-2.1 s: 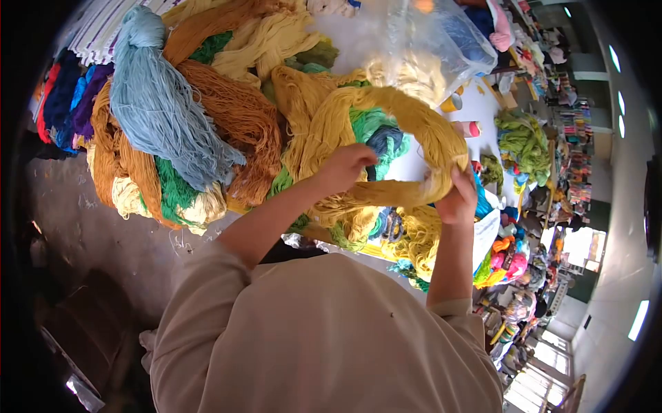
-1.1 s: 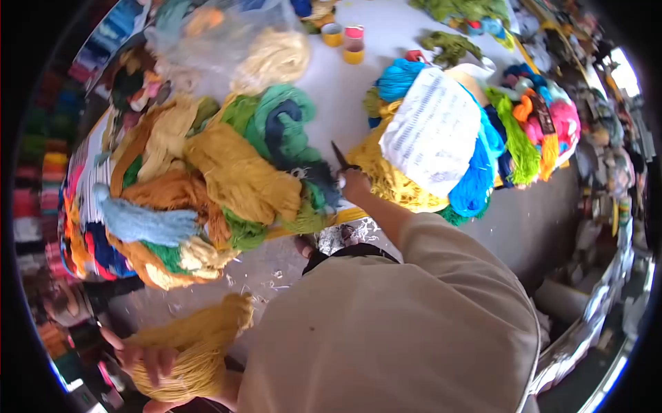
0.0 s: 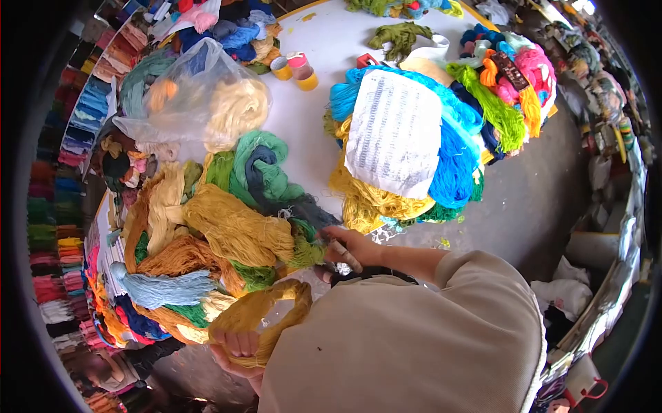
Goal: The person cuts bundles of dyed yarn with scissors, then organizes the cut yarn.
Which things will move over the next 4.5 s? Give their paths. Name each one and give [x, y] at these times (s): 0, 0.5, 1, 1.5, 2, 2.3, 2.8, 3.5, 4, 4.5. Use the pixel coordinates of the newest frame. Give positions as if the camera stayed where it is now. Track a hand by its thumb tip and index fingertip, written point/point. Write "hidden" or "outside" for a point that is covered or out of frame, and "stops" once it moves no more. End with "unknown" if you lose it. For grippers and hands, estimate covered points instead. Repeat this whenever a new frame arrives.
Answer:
yellow yarn skein: [259, 315] [271, 310] [271, 308] [271, 305] [227, 345] [204, 370] [205, 401] outside [199, 401] outside
large scissors: [323, 248] [313, 252] [311, 251] [312, 250] [259, 331] [229, 377] [228, 396] [248, 338] [179, 381] [192, 359]
left hand: [209, 347]/[221, 344] [224, 346]/[238, 341] unknown
right hand: [329, 258]/[320, 238] [320, 277]/[309, 259] [316, 274]/[309, 261] [316, 270]/[310, 260] [280, 320]/[274, 309] [245, 393]/[247, 376] [242, 407]/[240, 396] [256, 344]/[250, 339] [204, 395]/[169, 372] [207, 372]/[193, 355]

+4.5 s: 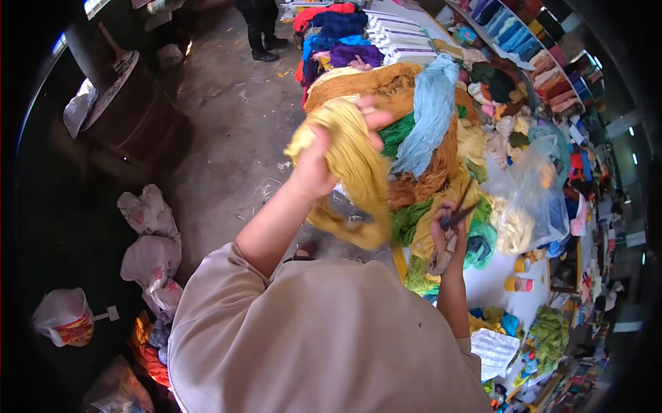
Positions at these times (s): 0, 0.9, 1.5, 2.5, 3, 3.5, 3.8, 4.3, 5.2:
yellow yarn skein: [350, 160] [359, 188] [332, 202] [366, 182] [422, 176] [383, 180] [411, 195] [434, 188] [413, 173]
large scissors: [455, 217] [408, 224] [446, 198] [462, 238] [432, 217] [399, 210] [408, 214] [433, 220] [472, 217]
left hand: [294, 123]/[369, 102] [373, 234]/[414, 185] [290, 153]/[351, 202] [341, 133]/[370, 120] [446, 163]/[445, 169] [375, 146]/[384, 159] [401, 155]/[403, 171] [441, 179]/[432, 194] [439, 178]/[434, 190]
right hand: [435, 228]/[441, 204] [390, 250]/[393, 223] [448, 202]/[441, 190] [445, 245]/[457, 225] [426, 231]/[405, 219] [396, 223]/[381, 228] [410, 225]/[390, 232] [435, 227]/[411, 236] [471, 227]/[454, 205]

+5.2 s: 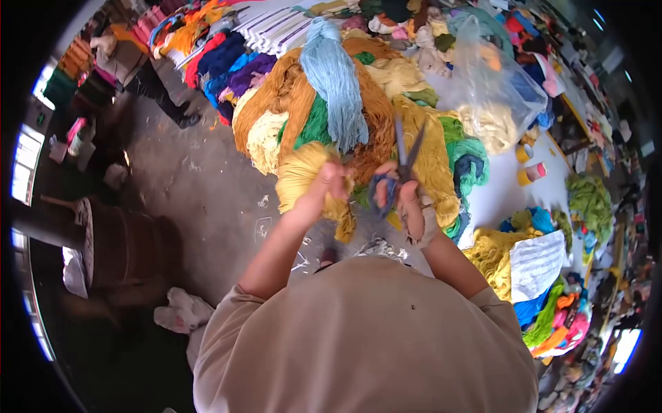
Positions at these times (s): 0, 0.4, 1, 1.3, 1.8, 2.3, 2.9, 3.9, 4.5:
yellow yarn skein: [308, 178] [335, 191] [273, 177] [290, 182] [299, 191] [293, 201] [322, 200] [284, 207] [283, 226]
large scissors: [403, 173] [417, 173] [419, 189] [350, 213] [347, 215] [388, 199] [424, 199] [347, 221] [336, 227]
left hand: [333, 166]/[346, 173] [371, 221]/[367, 155] [218, 160]/[264, 124] [239, 160]/[284, 129] [246, 164]/[301, 139] [241, 164]/[288, 142] [387, 247]/[389, 168] [316, 193]/[323, 183] [324, 227]/[313, 198]
right hand: [404, 188]/[381, 171] [389, 225]/[391, 161] [420, 184]/[406, 185] [363, 229]/[348, 229] [359, 230]/[346, 225] [374, 229]/[369, 204] [376, 238]/[404, 162] [363, 236]/[344, 237] [353, 243]/[339, 241]

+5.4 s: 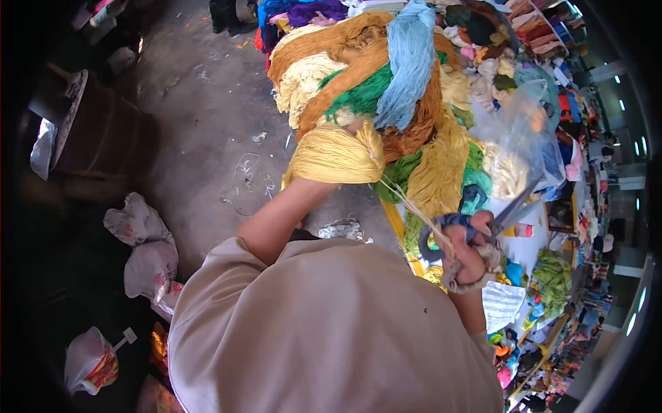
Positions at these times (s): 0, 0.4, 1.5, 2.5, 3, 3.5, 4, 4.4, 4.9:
yellow yarn skein: [336, 155] [352, 132] [455, 207] [472, 240] [471, 247] [474, 258] [477, 261] [463, 257] [466, 265]
large scissors: [484, 227] [487, 276] [441, 264] hidden hidden hidden [438, 262] stops
small white tag: hidden hidden [456, 198] [481, 237] [481, 243] [480, 254] [479, 252] [483, 254] [482, 248]
left hand: [369, 149]/[364, 134] [371, 120]/[362, 120] [481, 219]/[476, 198] [483, 258]/[479, 254] [482, 265]/[480, 260] [481, 276]/[474, 274] [479, 278]/[474, 276] [472, 274]/[469, 272] [467, 285]/[463, 280]
right hand: [454, 246]/[475, 224] [483, 293]/[489, 274] [445, 261]/[451, 258] [493, 235]/[494, 232] [489, 256]/[492, 252] [488, 259]/[490, 258] [507, 244]/[512, 243] [484, 261]/[488, 259] [487, 244]/[486, 244]

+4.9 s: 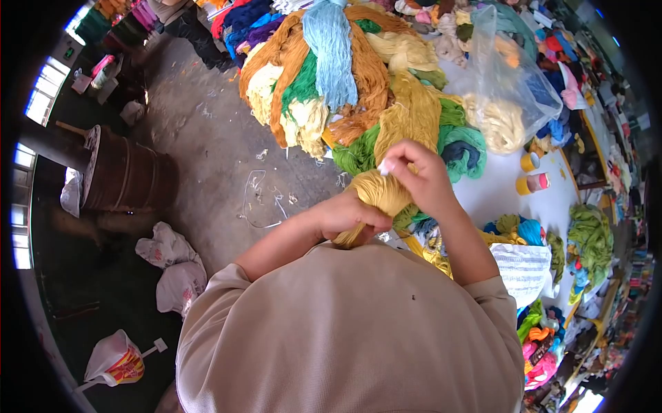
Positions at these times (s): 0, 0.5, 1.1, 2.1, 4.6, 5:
yellow yarn skein: [376, 196] [309, 184] [330, 8] [301, 22] stops
yellow yarn skein: [410, 116] [410, 116] [410, 116] [410, 116] [389, 127] [390, 148]
left hand: [388, 223]/[385, 218] [256, 112]/[286, 82] [235, 11]/[258, 1] [407, 127]/[408, 136] [340, 30]/[350, 26] [344, 75]/[380, 57]
right hand: [390, 161]/[389, 162] [355, 245]/[349, 244] outside [417, 135]/[418, 128] [480, 178]/[490, 164] [417, 201]/[419, 187]

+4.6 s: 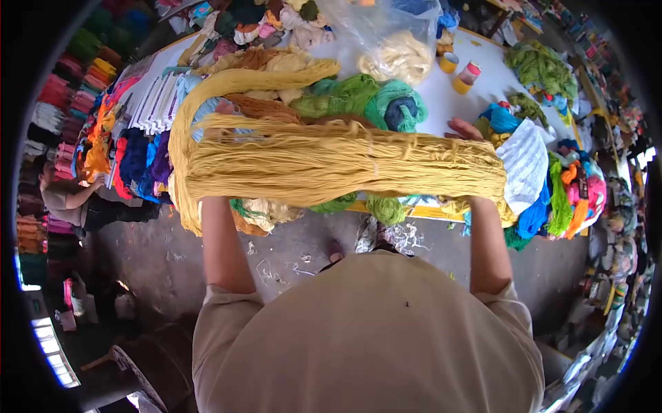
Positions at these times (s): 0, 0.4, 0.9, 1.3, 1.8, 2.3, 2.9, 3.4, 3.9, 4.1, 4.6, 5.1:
yellow yarn skein: [346, 163] [356, 190] [322, 188] [314, 183] [281, 212] [252, 240] [249, 258] [241, 255] [259, 243] [248, 234] [221, 240] [223, 238]
large scissors: [445, 183] [445, 183] [438, 180] [447, 190] [317, 244] [264, 278] [256, 270] [276, 253] [305, 248] [280, 235] [301, 245] [267, 280]
left hand: [233, 126]/[234, 110] [300, 187]/[297, 126] [281, 152]/[325, 111] [263, 164]/[308, 130] [202, 230]/[253, 197] [178, 273]/[209, 246] [173, 285]/[203, 254] [169, 279]/[191, 248] [252, 316]/[210, 257] [218, 268]/[190, 240] [144, 305]/[154, 245] [154, 284]/[160, 245]
right hand: [456, 145]/[451, 124] [419, 199]/[411, 186] [439, 189]/[445, 179] [445, 197]/[444, 182] [332, 279]/[315, 265] [267, 317]/[264, 296] [247, 288]/[228, 274] [256, 284]/[246, 265] [270, 289]/[262, 235] [256, 274]/[244, 227] [281, 276]/[264, 251] [269, 302]/[257, 300]

